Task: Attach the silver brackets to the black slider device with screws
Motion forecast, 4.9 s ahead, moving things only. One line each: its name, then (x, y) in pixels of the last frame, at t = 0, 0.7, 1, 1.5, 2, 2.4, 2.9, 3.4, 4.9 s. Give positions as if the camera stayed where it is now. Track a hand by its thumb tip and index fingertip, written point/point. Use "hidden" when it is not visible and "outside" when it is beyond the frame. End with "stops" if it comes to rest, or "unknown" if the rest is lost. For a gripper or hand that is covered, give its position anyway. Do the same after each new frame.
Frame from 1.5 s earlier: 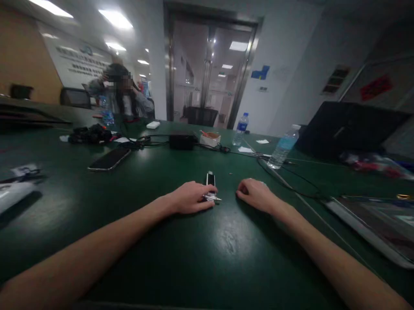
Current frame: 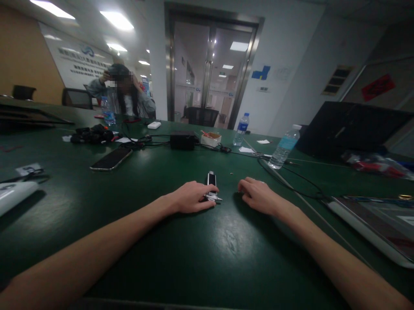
right hand: (245, 195)/(239, 192) (239, 191)/(240, 192) (236, 191)/(234, 191) (232, 195)/(232, 195) (233, 195)/(232, 195) (233, 198)/(231, 196) (231, 195)/(228, 196) (225, 200)/(222, 200) (250, 182)/(244, 181)

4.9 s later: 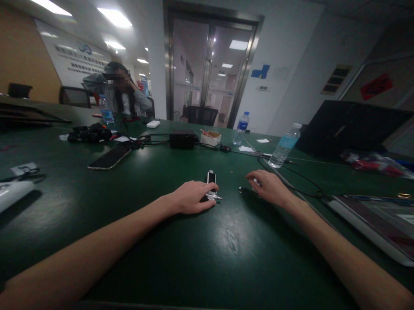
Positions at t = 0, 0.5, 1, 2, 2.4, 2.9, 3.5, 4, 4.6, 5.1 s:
small metal fastener: hidden hidden hidden hidden hidden (236, 198) (223, 199) stops
right hand: (250, 181)/(245, 180) (247, 194)/(245, 194) (240, 191)/(242, 193) (242, 197)/(246, 201) (245, 197)/(248, 200) (238, 201)/(239, 202) (226, 202)/(224, 201) (227, 200)/(222, 200) stops

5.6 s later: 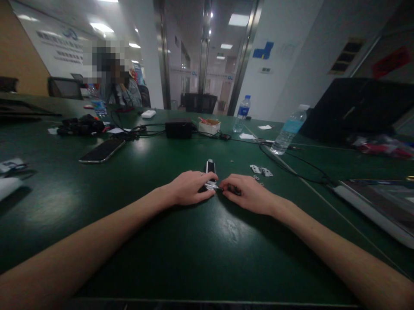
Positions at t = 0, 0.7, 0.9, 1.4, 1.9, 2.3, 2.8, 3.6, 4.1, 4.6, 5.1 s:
right hand: (226, 193)/(220, 190) (225, 190)/(221, 189) (223, 191)/(220, 190) (219, 189)/(216, 186) (258, 167)/(257, 169) (263, 182)/(260, 181) (258, 176)/(256, 176) (257, 176)/(253, 178) (225, 187)/(218, 182) (223, 191)/(220, 189) (222, 192)/(221, 189)

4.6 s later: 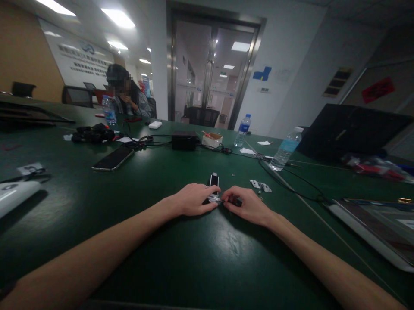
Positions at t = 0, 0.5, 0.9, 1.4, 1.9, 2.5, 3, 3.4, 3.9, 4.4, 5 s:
right hand: (226, 204)/(223, 202) (225, 205)/(223, 202) (225, 204)/(224, 201) (226, 202)/(224, 202) (225, 201)/(222, 202) (227, 201)/(223, 203) (226, 202)/(226, 202) (224, 203)/(224, 202) (228, 200)/(226, 195) (238, 198)/(232, 198) (247, 201)/(241, 202)

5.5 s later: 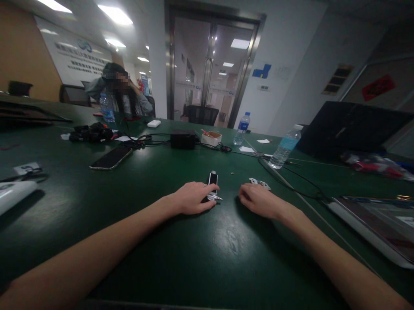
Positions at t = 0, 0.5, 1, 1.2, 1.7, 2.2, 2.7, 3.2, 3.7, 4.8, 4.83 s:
right hand: (241, 197)/(241, 201) (224, 197)/(223, 200) (224, 198)/(222, 201) (225, 200)/(223, 201) (224, 202)/(223, 202) (225, 203)/(222, 203) (224, 203)/(220, 201) (222, 203)/(221, 203) (222, 203)/(220, 202) (222, 200)/(221, 199) (223, 199)/(222, 197)

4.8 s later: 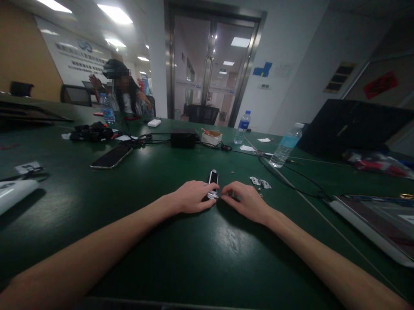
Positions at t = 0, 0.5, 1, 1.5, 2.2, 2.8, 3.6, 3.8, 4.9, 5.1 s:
right hand: (224, 197)/(222, 196) (237, 187)/(237, 185) (251, 186)/(247, 185) (255, 185)/(248, 182) (258, 187)/(250, 182) (255, 189)/(251, 187) (253, 192)/(255, 195) (258, 193)/(252, 195) (247, 192)/(251, 197) (246, 192)/(250, 197)

